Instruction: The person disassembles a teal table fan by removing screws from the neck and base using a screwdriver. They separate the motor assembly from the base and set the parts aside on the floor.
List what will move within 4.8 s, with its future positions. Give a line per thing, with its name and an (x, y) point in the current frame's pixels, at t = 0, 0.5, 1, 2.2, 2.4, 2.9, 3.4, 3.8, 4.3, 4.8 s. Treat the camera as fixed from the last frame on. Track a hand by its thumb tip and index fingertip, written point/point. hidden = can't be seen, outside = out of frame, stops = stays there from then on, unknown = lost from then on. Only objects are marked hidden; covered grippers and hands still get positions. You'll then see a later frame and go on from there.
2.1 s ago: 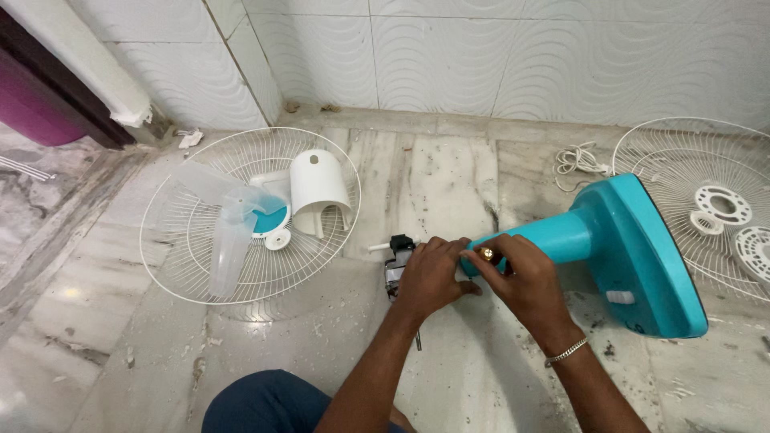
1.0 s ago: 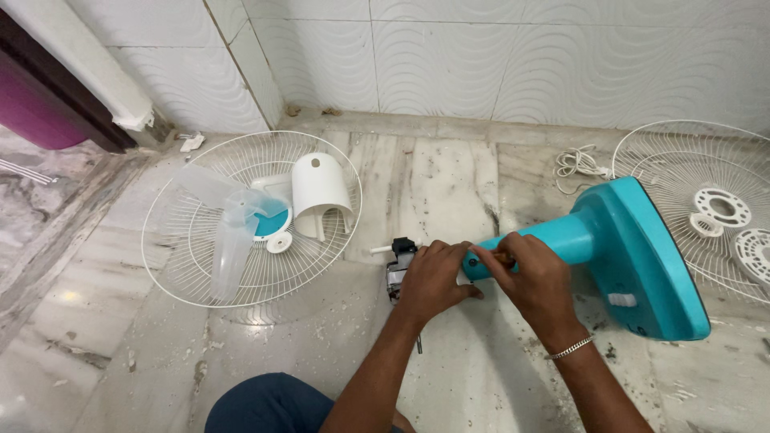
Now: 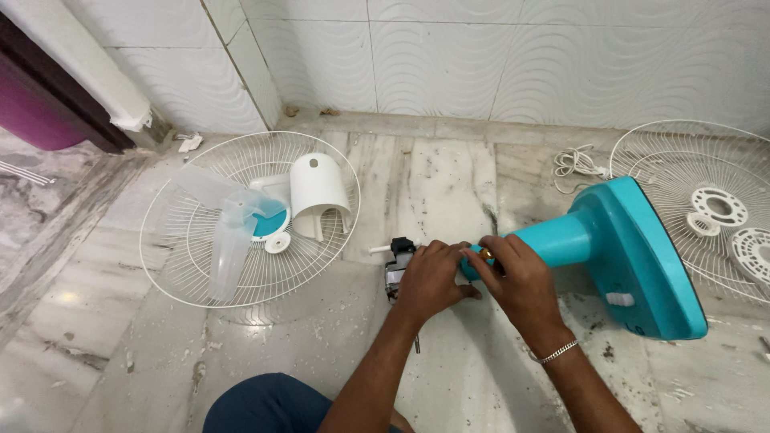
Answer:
yellow-handled screwdriver: (485, 255) (487, 255) (489, 254) (491, 255) (490, 253) (487, 257) (501, 252) (502, 252) (505, 252) (548, 280)
right hand: (469, 258)/(482, 245) (486, 263)/(487, 224) (482, 258)/(492, 245) (474, 261)/(487, 242) (490, 254)/(488, 223) (486, 258)/(492, 244) (479, 247)/(505, 256) (477, 248)/(504, 260) (512, 230)/(537, 256) (551, 254)/(568, 262)

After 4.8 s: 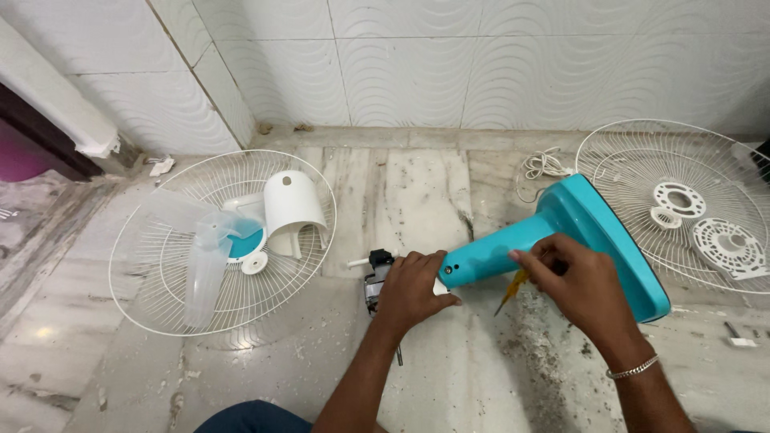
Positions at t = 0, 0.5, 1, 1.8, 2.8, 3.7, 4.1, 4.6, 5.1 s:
teal table fan body with motor: (544, 236) (538, 234) (541, 233) (534, 223) (523, 202) (519, 199) (518, 198) (518, 207) (536, 223)
yellow-handled screwdriver: (515, 285) (537, 350) (550, 341) (550, 341) (550, 341) (550, 341) (550, 341) (549, 356) (527, 322)
left hand: (459, 308)/(444, 253) (460, 300)/(443, 249) (449, 296)/(449, 256) (449, 287)/(448, 263) (458, 270)/(441, 258) (456, 266)/(441, 258) (455, 267)/(440, 257) (453, 279)/(436, 263) (451, 288)/(441, 267)
right hand: (518, 259)/(536, 266) (526, 322)/(530, 316) (536, 283)/(544, 283) (556, 264)/(560, 262) (479, 284)/(473, 282) (457, 288)/(459, 269) (463, 288)/(462, 267) (518, 318)/(539, 317) (514, 303)/(518, 297)

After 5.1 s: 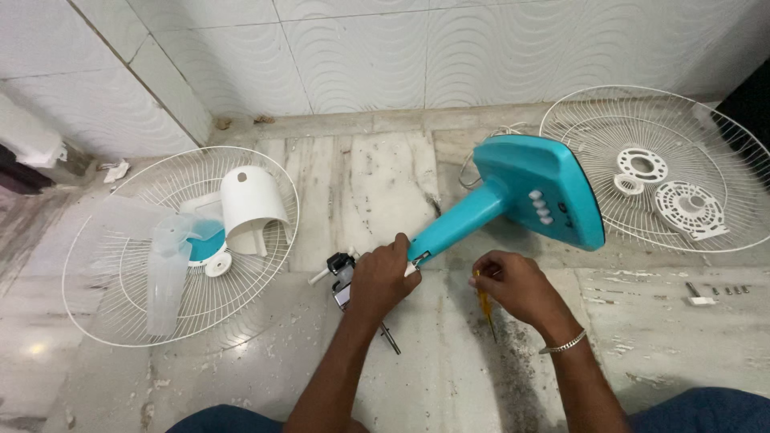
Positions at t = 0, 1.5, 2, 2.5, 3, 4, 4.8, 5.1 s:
teal table fan body with motor: (492, 201) (499, 217) stops
yellow-handled screwdriver: (485, 301) (443, 242) (430, 251) (416, 256) (406, 257) (420, 253) (424, 252) (415, 257)
right hand: (474, 283)/(479, 276) (460, 242)/(466, 223) (437, 257)/(444, 236) (429, 259)/(432, 236) (414, 260)/(417, 240) (427, 264)/(416, 235) (433, 254)/(443, 239) (423, 258)/(434, 241)

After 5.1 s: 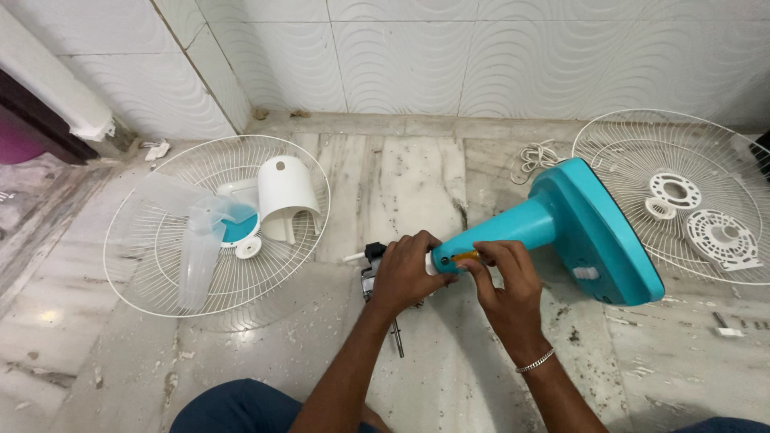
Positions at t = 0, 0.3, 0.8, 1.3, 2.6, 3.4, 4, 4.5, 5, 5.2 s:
right hand: (465, 260)/(477, 243) (473, 268)/(452, 258) (476, 257)/(476, 235) (475, 254)/(492, 242) (477, 260)/(476, 236) (489, 247)/(501, 233) (473, 259)/(474, 238) (478, 255)/(489, 238) (479, 254)/(491, 247) (479, 263)/(466, 254)

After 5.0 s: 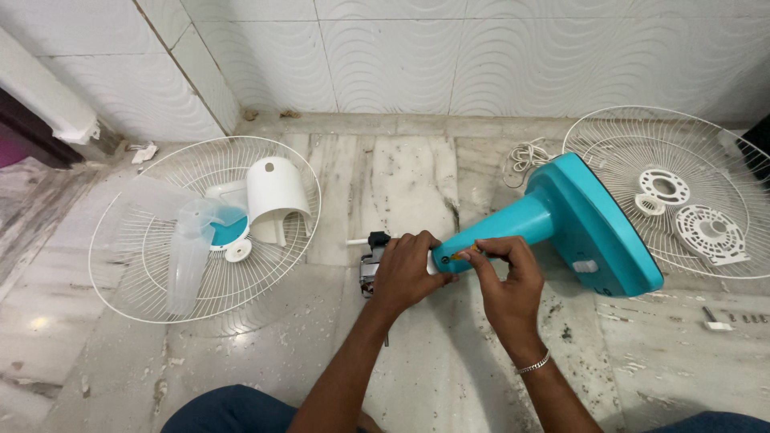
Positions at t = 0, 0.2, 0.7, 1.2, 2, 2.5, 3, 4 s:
right hand: (468, 253)/(480, 246) (469, 262)/(455, 253) (466, 258)/(470, 234) (467, 256)/(479, 237) (466, 260)/(469, 248) (472, 263)/(467, 235) (470, 256)/(476, 242) (480, 261)/(465, 252)

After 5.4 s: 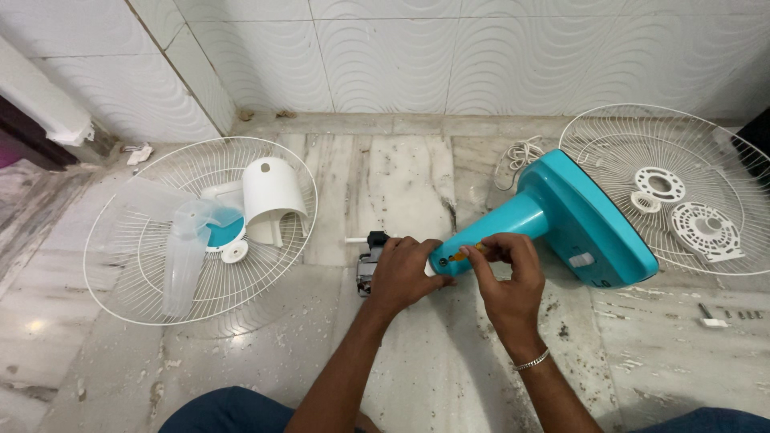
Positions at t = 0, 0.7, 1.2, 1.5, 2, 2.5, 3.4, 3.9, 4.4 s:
right hand: (467, 251)/(485, 244) (476, 255)/(462, 244) (461, 258)/(464, 245) (467, 254)/(479, 239) (467, 253)/(479, 244) (473, 262)/(460, 253) (458, 261)/(474, 244) (459, 258)/(474, 249) (477, 255)/(469, 240)

